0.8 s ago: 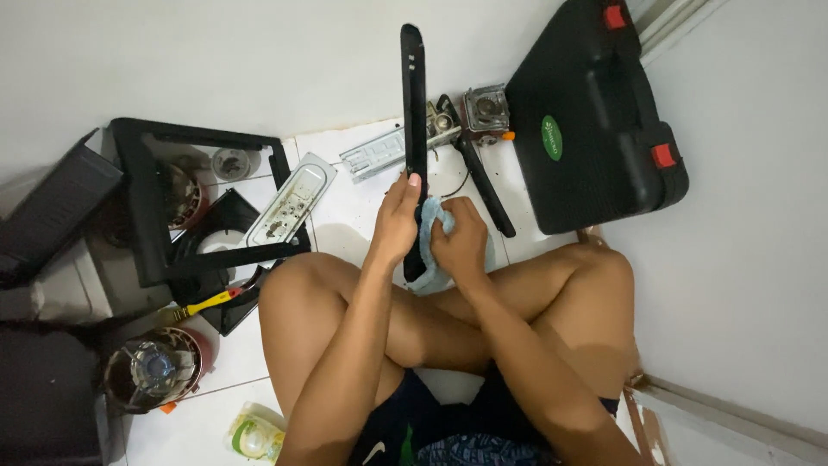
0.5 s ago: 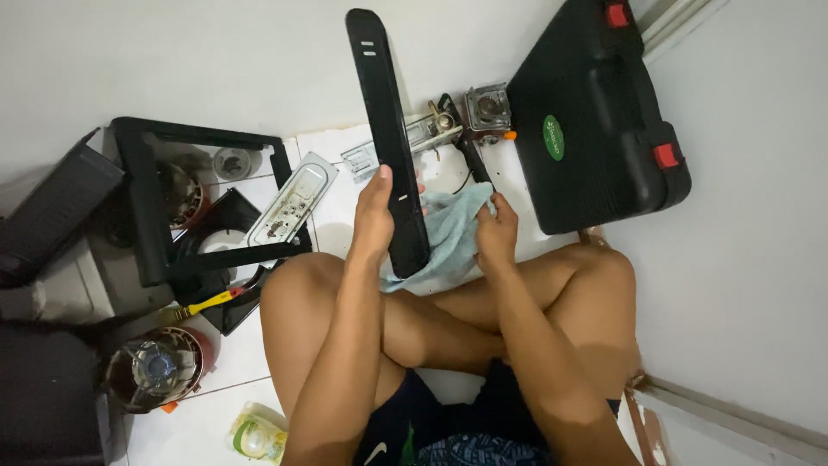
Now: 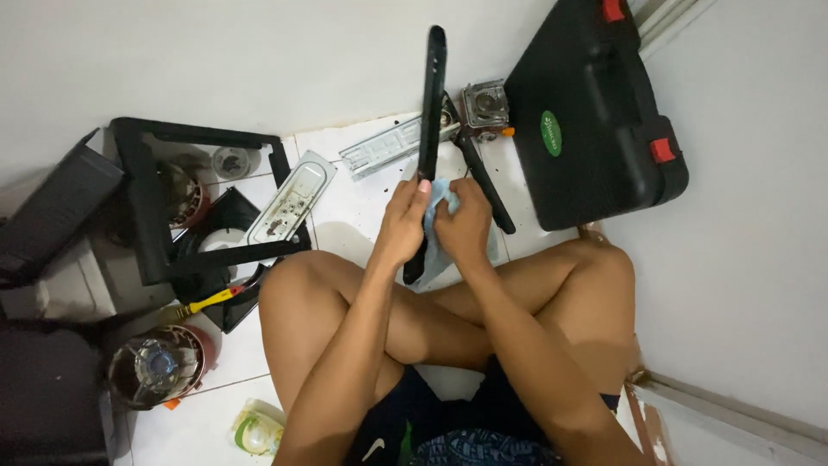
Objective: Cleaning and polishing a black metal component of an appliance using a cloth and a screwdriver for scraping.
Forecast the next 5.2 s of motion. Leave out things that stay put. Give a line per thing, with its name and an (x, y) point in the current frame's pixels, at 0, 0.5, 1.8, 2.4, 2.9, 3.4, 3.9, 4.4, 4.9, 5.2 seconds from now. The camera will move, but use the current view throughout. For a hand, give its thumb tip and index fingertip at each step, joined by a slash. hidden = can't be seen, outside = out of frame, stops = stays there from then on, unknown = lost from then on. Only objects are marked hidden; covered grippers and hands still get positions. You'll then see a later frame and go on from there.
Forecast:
long black metal panel: (428, 155) (409, 149) (389, 147) (410, 152) (438, 159) (451, 171) (412, 147) (397, 142) (373, 132) (395, 140)
light blue cloth: (439, 227) (432, 228) (454, 229) (431, 241) (450, 223) (434, 158) (431, 144) (435, 182) (434, 206) (436, 201)
left hand: (422, 181)/(427, 174) (406, 179)/(420, 185) (386, 166)/(391, 161) (409, 182)/(404, 165) (436, 192)/(432, 171) (447, 200)/(446, 182) (410, 186)/(417, 174) (394, 178)/(413, 181) (378, 169)/(391, 155) (399, 174)/(407, 164)
right hand: (444, 203)/(447, 190) (429, 200)/(432, 185) (485, 227)/(469, 211) (430, 219)/(434, 214) (456, 174)/(459, 168) (478, 113)/(477, 108) (434, 168)/(431, 154) (420, 215)/(426, 209) (413, 240)/(417, 238) (417, 223)/(417, 215)

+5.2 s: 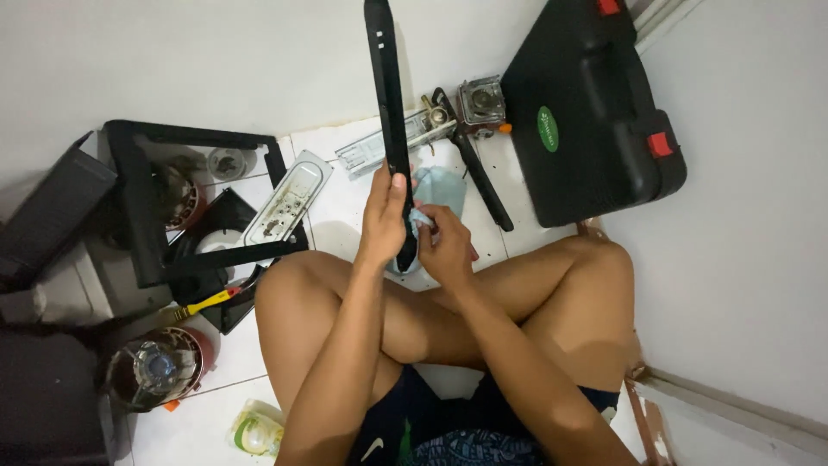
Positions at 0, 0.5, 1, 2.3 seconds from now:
long black metal panel: (393, 136) (296, 133) (288, 132) (370, 136)
light blue cloth: (437, 197) (436, 214) (448, 231) (418, 232)
left hand: (397, 172)/(406, 160) (303, 166)/(336, 145) (303, 177)/(342, 140) (366, 178)/(401, 164)
right hand: (418, 220)/(418, 212) (459, 212)/(458, 204) (480, 207)/(475, 215) (417, 204)/(424, 200)

